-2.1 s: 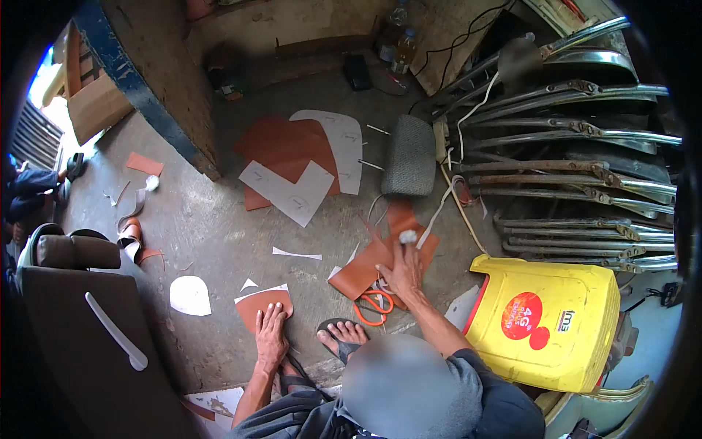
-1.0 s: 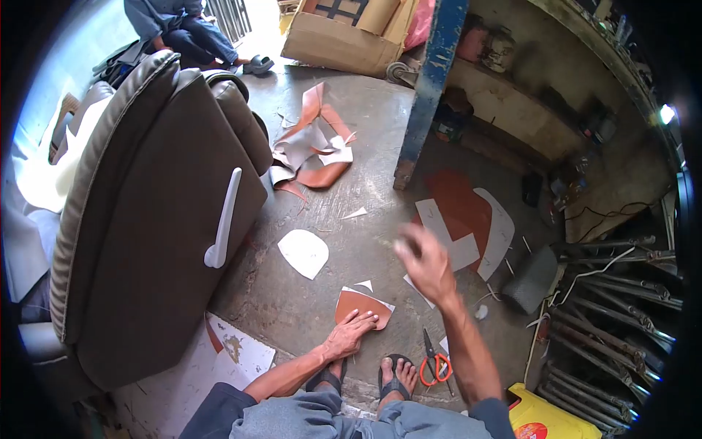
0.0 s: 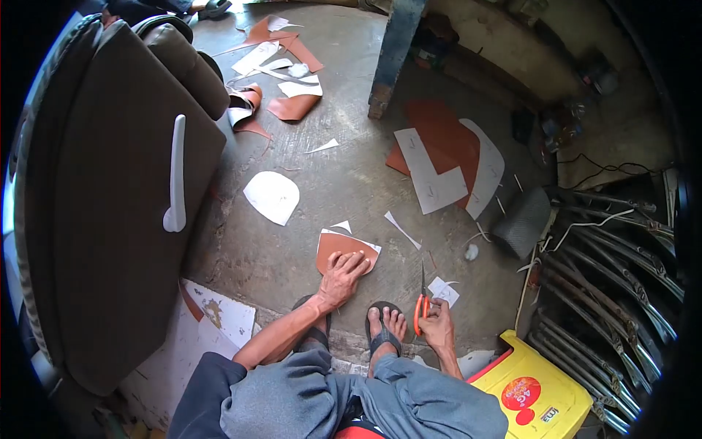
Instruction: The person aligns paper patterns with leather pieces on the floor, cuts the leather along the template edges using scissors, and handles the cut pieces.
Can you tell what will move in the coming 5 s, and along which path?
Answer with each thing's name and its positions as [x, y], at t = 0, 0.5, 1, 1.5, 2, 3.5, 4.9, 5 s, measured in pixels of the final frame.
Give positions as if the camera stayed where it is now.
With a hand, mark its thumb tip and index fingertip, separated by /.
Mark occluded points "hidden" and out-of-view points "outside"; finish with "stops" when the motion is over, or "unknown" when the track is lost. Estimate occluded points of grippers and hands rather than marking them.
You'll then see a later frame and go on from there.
orange-handled scissors: [422, 302] [394, 299] [474, 305] stops
bunch of small white-backed scraps: [443, 291] [443, 291] [440, 291] [423, 236] [482, 239] [467, 244] hidden hidden
right hand: [418, 319]/[432, 303] [390, 307]/[398, 309] [441, 299]/[457, 292] [404, 246]/[403, 236] [472, 246]/[479, 233] [455, 263]/[459, 260] [458, 311]/[477, 302] [461, 307]/[482, 303]

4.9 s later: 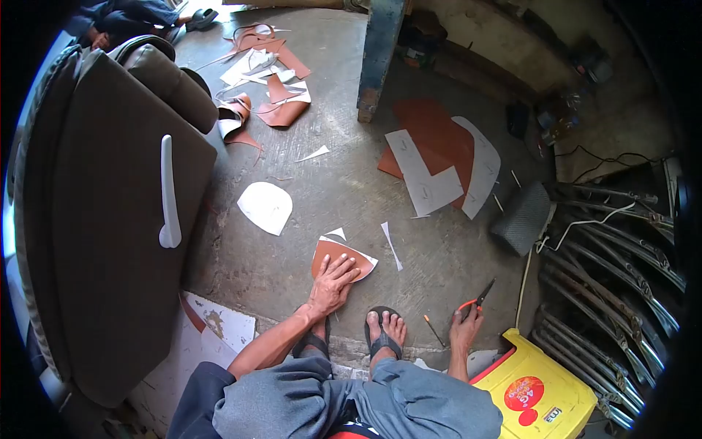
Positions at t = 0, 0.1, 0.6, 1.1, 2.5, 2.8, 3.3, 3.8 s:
orange-handled scissors: [475, 303] [475, 303] [468, 289] [360, 218] [464, 216] [470, 232] [465, 255] [377, 295]
rounded brown leather piece: [342, 260] [343, 260] [288, 257] [280, 262] [269, 274] [316, 233] [332, 246] [331, 244]
left hand: [352, 283]/[359, 270] [351, 283]/[359, 271] [284, 265]/[286, 252] [272, 270]/[272, 258] [259, 282]/[259, 271] [315, 258]/[324, 238] [338, 278]/[348, 260] [350, 273]/[358, 258]
right hand: [459, 312]/[477, 303] [461, 309]/[482, 303] [459, 291]/[474, 290] [357, 238]/[378, 221] [306, 116]/[300, 99] [444, 246]/[455, 232] [453, 266]/[459, 266] [374, 300]/[379, 308]

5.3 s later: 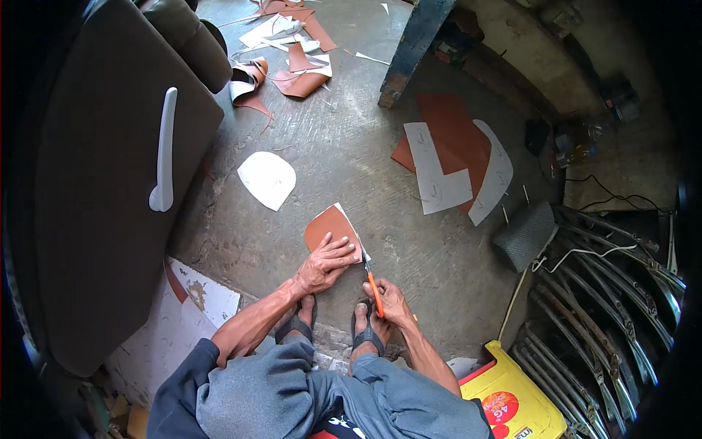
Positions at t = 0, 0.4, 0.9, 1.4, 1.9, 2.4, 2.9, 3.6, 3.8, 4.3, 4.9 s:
orange-handled scissors: [372, 281] [369, 272] [369, 271] [369, 266] [371, 262] [368, 256] [369, 250] [424, 265] [425, 263] [422, 264] [427, 260]
rounded brown leather piece: [332, 233] [332, 234] [333, 236] [334, 240] [335, 242] [336, 244] [336, 246] [264, 195] [245, 188] [251, 200] [251, 200]
left hand: [345, 267]/[359, 258] [344, 268]/[356, 259] [342, 270]/[354, 262] [340, 272]/[354, 266] [338, 276]/[353, 271] [338, 279]/[354, 274] [338, 280]/[354, 276] [228, 187]/[237, 169] [206, 182]/[208, 163] [300, 238]/[297, 216] [301, 216]/[302, 205]
right hand: [364, 285]/[369, 290] [361, 278]/[368, 284] [362, 280]/[370, 284] [363, 274]/[368, 280] [361, 272]/[371, 273] [358, 263]/[372, 266] [362, 259]/[374, 259] [417, 275]/[428, 274] [417, 275]/[429, 276] [416, 280]/[431, 271] [374, 247]/[367, 240]

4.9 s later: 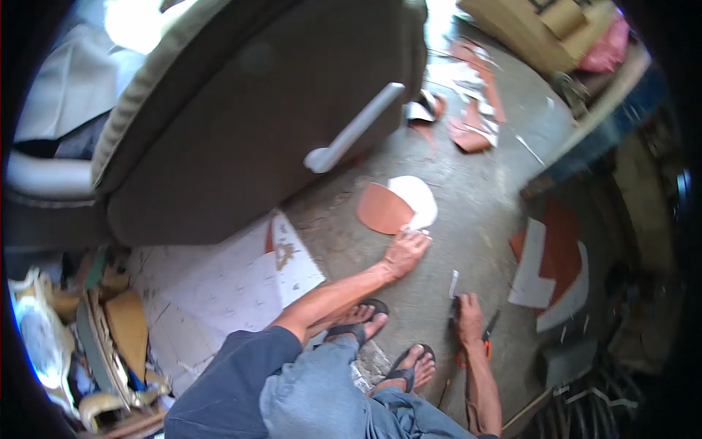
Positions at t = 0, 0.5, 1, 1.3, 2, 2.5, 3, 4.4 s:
rounded white-backed leather template: [416, 201] [416, 201] [421, 193] [461, 208] [629, 115] [457, 160] [464, 216] [421, 311]
large white-backed leather sheet: [225, 280] [225, 280] [216, 294] [217, 308] [154, 418] stops
left hand: [423, 248]/[428, 240] [300, 286]/[285, 267] [266, 329]/[261, 304] [253, 363]/[246, 356] [363, 319]/[369, 297] [350, 317]/[352, 298] [193, 32]/[211, 3] [596, 311]/[631, 282]
right hand: [460, 306]/[459, 297] [445, 204]/[452, 190] [439, 204]/[446, 200] [472, 221]/[483, 214] [602, 204]/[603, 116] [473, 222]/[468, 164] [470, 251]/[465, 216] [437, 321]/[429, 326]

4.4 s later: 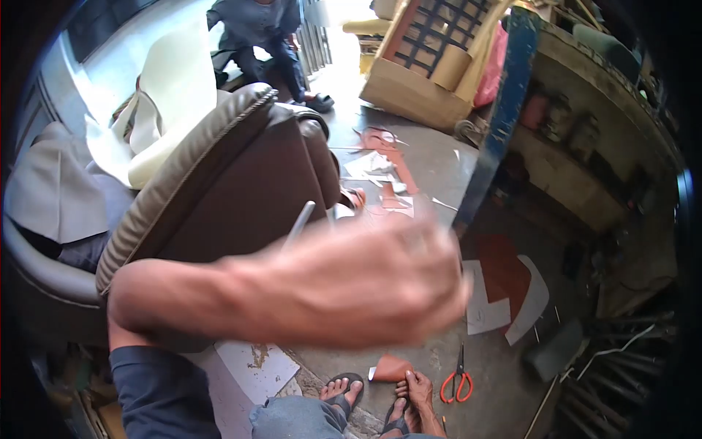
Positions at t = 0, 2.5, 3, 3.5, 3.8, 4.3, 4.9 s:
rounded white-backed leather template: [391, 369] hidden hidden [393, 361] [399, 369] [499, 382] [419, 356]
rectangular brown leather sheet: hidden hidden hidden [134, 85] [414, 48] [416, 353] [414, 339]

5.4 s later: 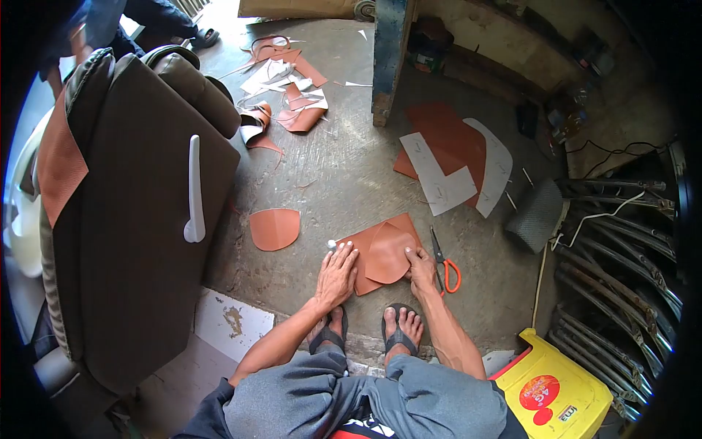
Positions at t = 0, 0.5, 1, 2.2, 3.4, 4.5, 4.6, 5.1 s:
rounded white-backed leather template: [387, 254] [388, 267] [399, 280] [392, 272] [381, 261] stops
rectangular brown leather sheet: [370, 247] [380, 248] [380, 255] [369, 262] [356, 263] [354, 256] [354, 256] [375, 257]
left hand: [355, 270]/[355, 250] [362, 253]/[358, 234] [379, 281]/[381, 270] [352, 254]/[354, 241] [360, 284]/[362, 275] [377, 290]/[382, 271] [382, 291]/[387, 270] [384, 296]/[388, 271]
right hand: [407, 247]/[406, 248] [405, 261]/[404, 258] [412, 266]/[409, 267] [403, 251]/[401, 251] [405, 277]/[396, 273] [408, 265]/[401, 262] [408, 264]/[400, 261] [445, 276]/[449, 262]

